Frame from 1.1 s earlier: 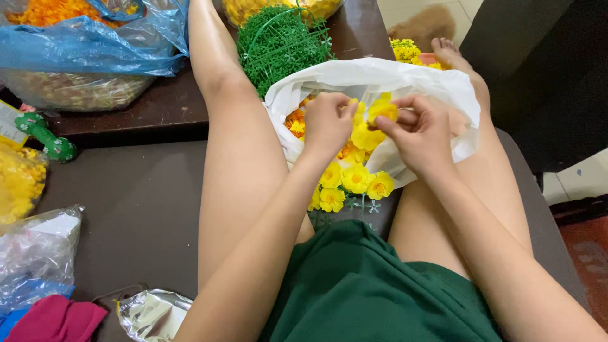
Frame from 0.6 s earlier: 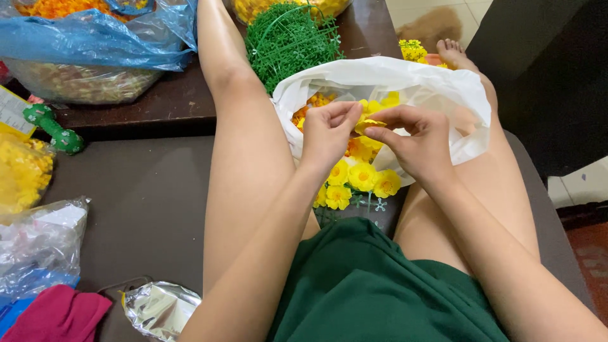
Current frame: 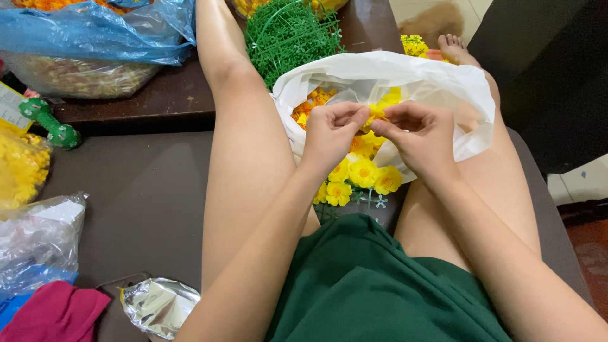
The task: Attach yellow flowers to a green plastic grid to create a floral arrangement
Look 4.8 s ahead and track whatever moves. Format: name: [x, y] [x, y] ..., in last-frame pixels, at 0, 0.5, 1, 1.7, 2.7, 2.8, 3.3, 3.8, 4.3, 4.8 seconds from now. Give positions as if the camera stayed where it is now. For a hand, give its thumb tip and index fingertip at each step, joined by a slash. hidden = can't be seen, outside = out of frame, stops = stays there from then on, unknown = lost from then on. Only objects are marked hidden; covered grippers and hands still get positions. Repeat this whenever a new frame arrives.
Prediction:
yellow artificial flower: [374, 114] [375, 119] [373, 122] [374, 163] [359, 174] [359, 173] [355, 170] [357, 166] stops
left hand: [370, 109]/[374, 108] [370, 113]/[374, 111] [363, 106]/[360, 106] [362, 209]/[353, 200] [353, 164]/[353, 155] [353, 163]/[354, 154] [351, 164]/[353, 155] [347, 166]/[354, 154] [347, 166]/[355, 152] [362, 178]/[355, 156]
right hand: [369, 121]/[382, 113] [366, 124]/[380, 116] [358, 127]/[366, 114] [368, 170]/[372, 156] [359, 179]/[363, 166] [358, 180]/[362, 168] [356, 176]/[359, 164] [359, 172]/[361, 160] [359, 172]/[361, 161] [363, 166]/[367, 156]

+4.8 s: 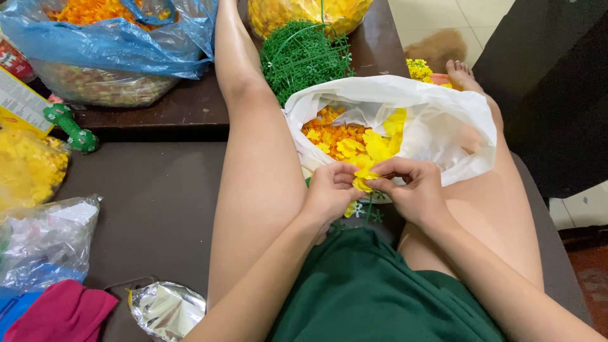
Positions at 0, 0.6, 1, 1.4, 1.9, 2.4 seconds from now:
left hand: [367, 193]/[360, 171] [359, 176]/[355, 167] [360, 176]/[357, 168] [359, 181]/[360, 171] [356, 172]/[355, 167] [352, 176]/[355, 170]
right hand: [368, 181]/[372, 172] [363, 190]/[368, 187] [363, 187]/[368, 183] [361, 187]/[364, 182] [359, 179]/[361, 178] [359, 180]/[364, 171]

